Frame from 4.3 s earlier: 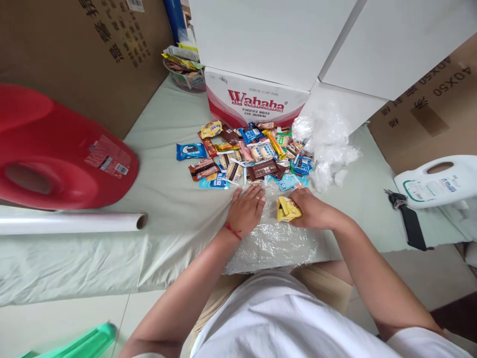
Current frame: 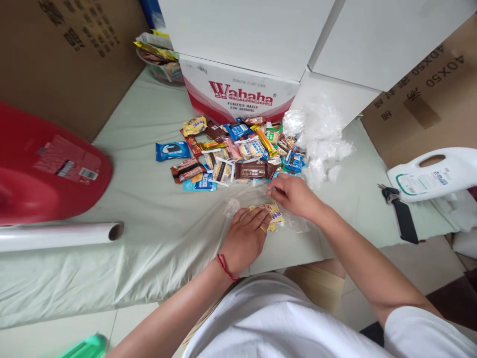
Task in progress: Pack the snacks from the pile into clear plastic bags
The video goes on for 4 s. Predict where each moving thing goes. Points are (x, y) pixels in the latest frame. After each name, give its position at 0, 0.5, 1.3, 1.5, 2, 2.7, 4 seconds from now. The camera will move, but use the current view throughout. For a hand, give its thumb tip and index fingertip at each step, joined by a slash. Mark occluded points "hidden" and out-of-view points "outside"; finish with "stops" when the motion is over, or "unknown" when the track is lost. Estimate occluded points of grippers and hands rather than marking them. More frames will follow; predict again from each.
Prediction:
yellow snack packets: (273, 216) (260, 220) (258, 220) (262, 218) (270, 219) (267, 218) hidden
clear plastic wrap sheet: (272, 207) (263, 216) (264, 219) (270, 216) (279, 224) (268, 217) (267, 207)
left hand: (265, 226)/(274, 218) (227, 216)/(229, 214) (241, 215)/(236, 220) (255, 212)/(253, 218) (269, 226)/(272, 212) (262, 231)/(274, 218) (256, 212)/(265, 202)
right hand: (269, 193)/(266, 195) (271, 231)/(252, 219) (267, 232)/(251, 226) (268, 231)/(254, 226) (304, 207)/(294, 204) (275, 210)/(277, 211) (263, 229)/(247, 221)

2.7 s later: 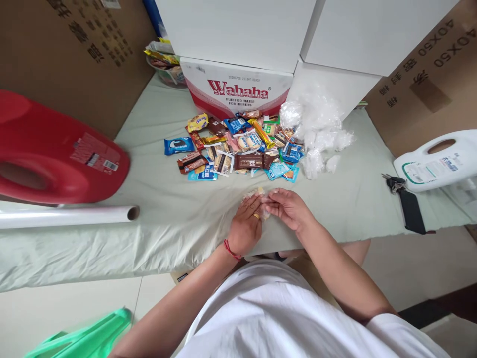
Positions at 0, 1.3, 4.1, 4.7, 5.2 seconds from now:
clear plastic wrap sheet: (313, 163) (313, 163) (313, 163) (313, 162) (299, 189)
left hand: (258, 215)/(270, 204) (252, 197)/(261, 189) (293, 194)/(277, 208) (296, 192)/(290, 192) (298, 183)/(293, 184)
right hand: (267, 194)/(271, 196) (260, 214)/(244, 207) (373, 137)/(372, 144) (314, 165)/(315, 170) (308, 192)/(312, 200)

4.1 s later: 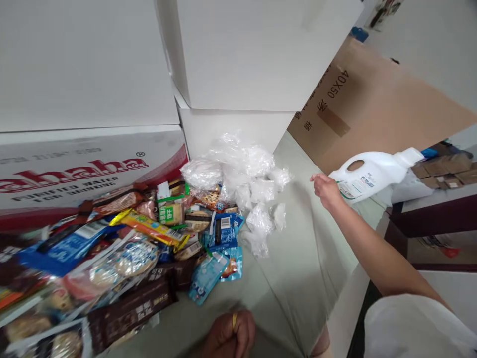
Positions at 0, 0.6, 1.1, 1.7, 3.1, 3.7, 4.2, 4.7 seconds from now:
clear plastic wrap sheet: (258, 229) (260, 232) (254, 313) (233, 341) outside outside outside outside
left hand: (248, 333)/outside (251, 350)/(240, 348) (248, 352)/(242, 318) outside outside outside outside unknown
right hand: (310, 175)/(311, 181) (264, 248)/(267, 249) (271, 353)/(280, 336) (269, 342)/(275, 330) outside outside outside/(254, 345) outside

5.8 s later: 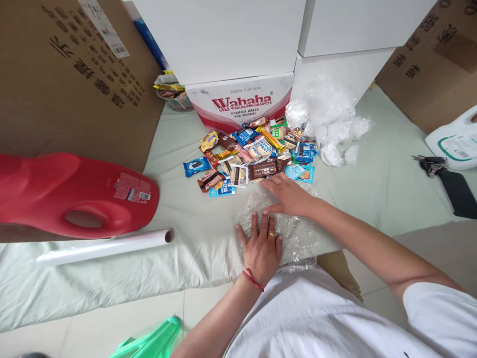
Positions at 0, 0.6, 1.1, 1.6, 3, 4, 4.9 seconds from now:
clear plastic wrap sheet: (285, 229) (278, 224) (280, 224) (283, 224) (283, 222) (291, 223) (287, 214)
left hand: (277, 235)/(274, 217) (270, 241)/(269, 224) (258, 216)/(252, 202) (262, 217)/(255, 203) (251, 215)/(252, 212) (276, 200)/(278, 187) (273, 198)/(276, 186)
right hand: (264, 210)/(261, 185) (244, 186)/(243, 188) (298, 180)/(296, 182) (305, 239)/(306, 214) (255, 286)/(241, 266) (283, 163)/(274, 161) (259, 158)/(247, 144)

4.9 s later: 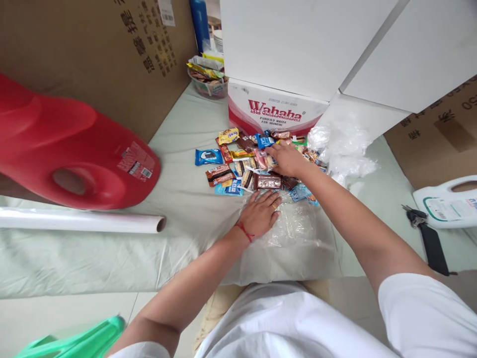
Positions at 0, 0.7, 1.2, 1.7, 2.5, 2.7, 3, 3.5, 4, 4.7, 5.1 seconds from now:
clear plastic wrap sheet: (289, 231) (279, 235) (291, 240) (287, 243) (286, 247) (286, 247) (286, 248) (285, 247) (281, 235) (280, 238) (278, 239)
white and blue biscuit packet: (269, 159) (295, 236) (334, 229) (289, 224) (280, 222) (281, 223) (281, 222) (278, 220) (285, 260) (281, 249) (291, 247)
left hand: (279, 211)/(282, 200) (278, 209)/(284, 198) (287, 230)/(284, 197) (280, 207)/(280, 190) (277, 204)/(279, 191) unknown
right hand: (274, 168)/(266, 151) (296, 244)/(282, 227) (327, 241)/(316, 216) (289, 221)/(277, 216) (280, 233)/(274, 213) (292, 232)/(275, 213) (290, 231)/(277, 214) (278, 231)/(276, 214) (294, 271)/(280, 250) (276, 260)/(282, 236) (287, 260)/(288, 238)

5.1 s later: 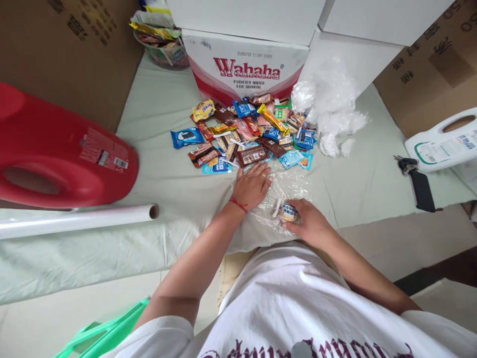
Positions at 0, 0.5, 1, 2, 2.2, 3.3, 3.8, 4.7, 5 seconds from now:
clear plastic wrap sheet: (274, 207) (281, 210) (278, 208) (288, 203) (288, 206) (282, 206) (285, 205) (281, 206) (280, 204)
white and blue biscuit packet: (288, 212) (286, 194) (275, 191) (273, 192) (273, 192) hidden hidden hidden hidden
black-striped cracker packet: (295, 121) (295, 121) (295, 121) (295, 121) (293, 123) (272, 192) (273, 192) hidden hidden
green cracker packet: (282, 113) (282, 113) (282, 113) (282, 113) (282, 113) (282, 113) (282, 113) (281, 185) (276, 188)
left hand: (271, 178)/(273, 169) (267, 172)/(271, 163) (266, 172)/(268, 163) (266, 172)/(268, 164) (266, 172)/(268, 164) (261, 167)/(266, 162) (261, 168)/(267, 163) (259, 167)/(266, 162) (258, 165)/(265, 160)
right hand: (285, 224)/(283, 205) (289, 204)/(282, 185) (273, 201)/(275, 185) (299, 141)/(295, 136) (291, 135)/(289, 124) (276, 201)/(267, 185) (297, 154)/(288, 141) (284, 196)/(276, 177) (281, 199)/(276, 177)

